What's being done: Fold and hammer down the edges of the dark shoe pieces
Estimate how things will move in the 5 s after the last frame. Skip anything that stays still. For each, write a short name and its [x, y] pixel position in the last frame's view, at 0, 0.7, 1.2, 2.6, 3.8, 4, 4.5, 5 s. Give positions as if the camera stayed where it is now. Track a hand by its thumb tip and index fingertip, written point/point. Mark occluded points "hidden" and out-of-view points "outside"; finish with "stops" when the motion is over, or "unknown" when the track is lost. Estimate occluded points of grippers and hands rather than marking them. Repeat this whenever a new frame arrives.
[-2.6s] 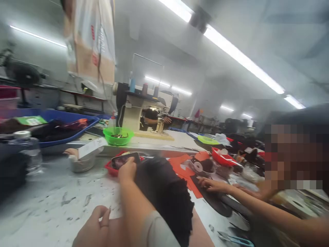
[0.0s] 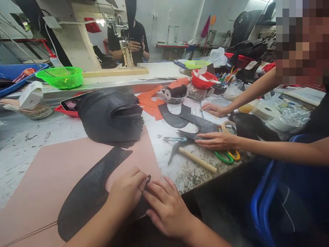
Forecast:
wooden-handled hammer: [189, 155] [189, 155] [189, 155] [199, 169] [182, 171] [180, 169] [177, 173] [177, 174]
left hand: [145, 176]/[145, 184] [144, 177]/[143, 186] [126, 187]/[139, 187] [142, 179]/[149, 180] [139, 183]/[147, 184] [139, 184]/[147, 186] [134, 186]/[141, 191] [133, 186]/[141, 192]
right hand: [148, 211]/[141, 191] [150, 204]/[151, 193] [148, 196]/[143, 180] [183, 168]/[174, 164] [160, 169]/[159, 173] [159, 170]/[159, 174] [158, 173]/[156, 177] [156, 173]/[154, 177]

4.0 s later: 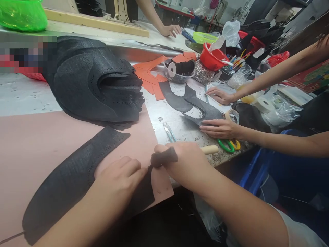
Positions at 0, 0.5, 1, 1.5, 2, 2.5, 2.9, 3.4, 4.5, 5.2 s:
curved dark shoe piece: [73, 177] [73, 177] [73, 177] [73, 175] [72, 176] [67, 176] [65, 175] [65, 175] [61, 180] [62, 181]
wooden-handled hammer: [177, 155] [173, 160] [173, 161] [170, 160] [166, 164] [196, 175] [195, 184] [193, 185] [163, 165] [163, 167]
left hand: [136, 174]/[146, 175] [130, 176]/[138, 181] [128, 177]/[138, 182] [130, 178]/[137, 184] [126, 179]/[129, 190] [124, 180]/[133, 184] [122, 180]/[132, 184] [123, 179]/[132, 184] [110, 192]/[125, 191] [111, 191]/[126, 192]
right hand: [162, 157]/[162, 162] [161, 160]/[159, 166] [159, 161]/[155, 165] [156, 164]/[154, 169] [152, 166]/[151, 173] [180, 170]/[168, 169] [180, 179]/[171, 174] [181, 182]/[170, 178] [150, 165]/[148, 171] [145, 170]/[143, 177]

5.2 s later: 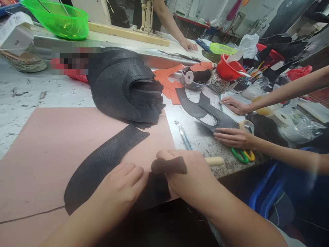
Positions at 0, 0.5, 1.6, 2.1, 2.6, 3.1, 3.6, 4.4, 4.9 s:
curved dark shoe piece: [100, 163] [99, 163] [100, 158] [116, 142] [187, 145] [189, 133] [190, 132] [185, 136] [184, 136]
wooden-handled hammer: [181, 165] [180, 163] [214, 167] [229, 157] stops
left hand: [137, 178]/[147, 182] [134, 178]/[144, 180] [129, 176]/[145, 179] unknown
right hand: [166, 165]/[164, 170] [164, 163]/[163, 168] [209, 166]/[198, 150] [164, 169]/[164, 168] [224, 127]/[217, 133] [221, 124]/[220, 126] [221, 125]/[221, 130] [219, 126]/[219, 132] [220, 126]/[219, 132]

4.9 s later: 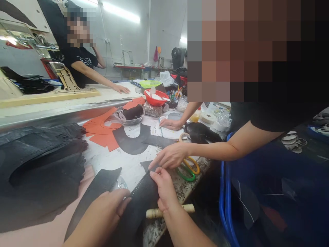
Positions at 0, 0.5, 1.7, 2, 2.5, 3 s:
curved dark shoe piece: [116, 208] outside outside outside outside outside
wooden-handled hammer: [160, 213] [160, 213] outside outside outside outside
left hand: [125, 197]/[126, 203] outside outside outside outside outside
right hand: [151, 173]/[158, 175] [135, 225]/[133, 224] outside outside outside outside

